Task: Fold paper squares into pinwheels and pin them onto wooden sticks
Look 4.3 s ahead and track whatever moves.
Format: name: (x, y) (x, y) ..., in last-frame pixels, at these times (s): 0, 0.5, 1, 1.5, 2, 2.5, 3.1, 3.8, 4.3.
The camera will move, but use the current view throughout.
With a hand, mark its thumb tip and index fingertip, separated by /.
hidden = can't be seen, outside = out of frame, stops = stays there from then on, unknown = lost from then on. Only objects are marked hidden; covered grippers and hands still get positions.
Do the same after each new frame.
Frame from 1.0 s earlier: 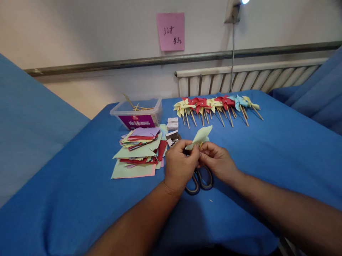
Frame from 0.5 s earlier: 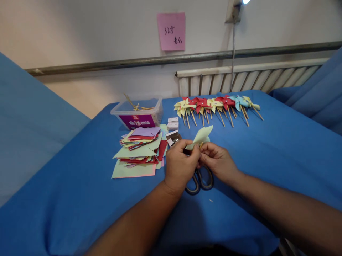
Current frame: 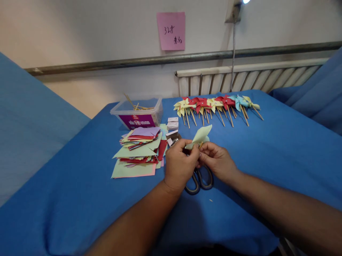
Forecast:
light green paper pinwheel on a wooden stick: (199, 139) (199, 139) (199, 139) (198, 139) (191, 142) stops
left hand: (195, 146)/(196, 148) (195, 146)/(195, 147) (196, 146)/(196, 148) (196, 145)/(195, 148) (195, 142)/(192, 142) (197, 143)/(194, 143) stops
right hand: (195, 154)/(201, 156) (194, 155)/(200, 156) (195, 153)/(200, 156) (195, 152)/(199, 156) (199, 150)/(196, 144) stops

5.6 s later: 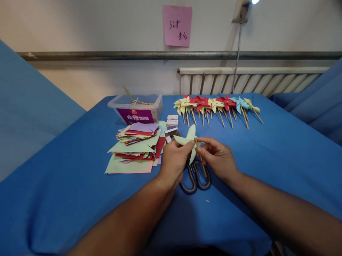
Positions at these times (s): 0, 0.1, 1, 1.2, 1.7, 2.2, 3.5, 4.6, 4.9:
light green paper pinwheel on a wooden stick: (191, 142) (191, 142) (192, 141) (192, 140) (193, 138) (194, 137) (192, 139) (189, 131) (190, 130)
left hand: (198, 141)/(194, 141) (198, 141)/(194, 142) (197, 141)/(195, 141) (197, 141)/(194, 141) (197, 142)/(194, 144) (199, 143)/(194, 141) (196, 138)/(191, 139) (190, 133)/(181, 130) (193, 135)/(187, 129)
right hand: (196, 149)/(194, 140) (196, 149)/(194, 141) (196, 149)/(199, 145) (195, 149)/(200, 150) (196, 148)/(202, 152) (196, 148)/(201, 151) (193, 151)/(199, 155) stops

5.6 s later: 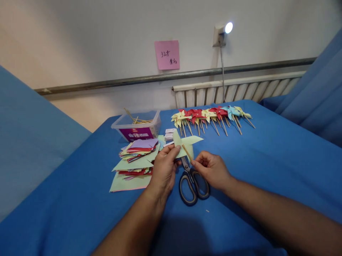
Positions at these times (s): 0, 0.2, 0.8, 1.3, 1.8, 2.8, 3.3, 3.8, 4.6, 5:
light green paper pinwheel on a wooden stick: (184, 145) (185, 145) (184, 148) (183, 148) (183, 150) (189, 142) (186, 146) (186, 151) (196, 159) (197, 161)
left hand: (181, 145)/(180, 147) (184, 147)/(181, 147) (185, 147)/(179, 147) (184, 147)/(179, 146) (185, 149)/(180, 148) (177, 142)/(178, 140) (182, 146)/(180, 145) (185, 147)/(184, 148) (197, 156)/(197, 154) (199, 158)/(199, 157)
right hand: (192, 163)/(197, 167) (191, 163)/(196, 168) (192, 162)/(197, 167) (193, 161)/(199, 166) (195, 160)/(202, 164) (197, 154)/(199, 159) (191, 160)/(194, 170) (192, 162)/(192, 166) (201, 152)/(198, 152) (205, 146)/(203, 152)

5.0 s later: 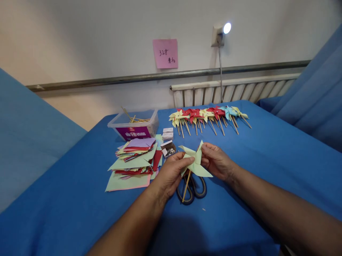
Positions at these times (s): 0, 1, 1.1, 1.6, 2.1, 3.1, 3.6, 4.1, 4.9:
light green paper pinwheel on a wooden stick: (194, 161) (190, 160) (190, 159) (187, 157) (187, 156) (189, 157) (193, 157) stops
left hand: (196, 158)/(196, 156) (194, 157)/(191, 159) (195, 158)/(190, 161) (192, 154)/(187, 155) (189, 152)/(185, 151) (193, 155)/(191, 153) (189, 152)/(193, 154) (192, 153)/(193, 155) (196, 157)/(192, 156)
right hand: (201, 146)/(199, 151) (197, 154)/(192, 150) (200, 151)/(195, 144) (193, 161)/(195, 142) (184, 169)/(190, 147) (191, 155)/(194, 156) (194, 155)/(194, 150) (195, 155)/(193, 150) (193, 157)/(193, 151)

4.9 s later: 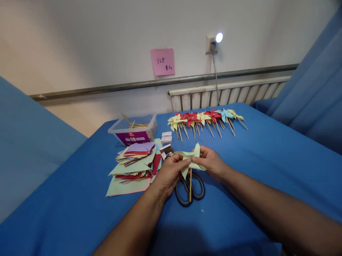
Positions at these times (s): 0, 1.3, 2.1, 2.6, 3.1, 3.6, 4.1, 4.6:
light green paper pinwheel on a wooden stick: (191, 159) (181, 153) (174, 148) (174, 145) (173, 146) (172, 148) (177, 138) (203, 120)
left hand: (193, 159)/(190, 159) (181, 151)/(178, 154) (176, 147)/(172, 147) (172, 146)/(172, 144) (174, 147)/(171, 147) (173, 147)/(168, 151) (174, 147)/(173, 145) (175, 147)/(172, 145)
right hand: (191, 159)/(191, 153) (183, 175)/(187, 175) (180, 172)/(185, 171) (183, 166)/(187, 167) (183, 168)/(188, 168) (182, 171)/(187, 170) (187, 159)/(192, 161) (210, 139)/(213, 142)

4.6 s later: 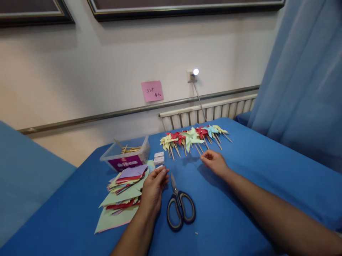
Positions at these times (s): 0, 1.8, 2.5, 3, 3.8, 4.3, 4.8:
light green paper pinwheel on a wooden stick: (192, 139) (170, 176) (169, 175) (169, 172) (209, 129) (215, 129) (216, 131)
right hand: (200, 157)/(203, 159) (190, 190)/(194, 191) (190, 189)/(194, 190) (189, 186)/(194, 187) (213, 142)/(213, 147) (224, 140)/(223, 141) (227, 141)/(228, 140)

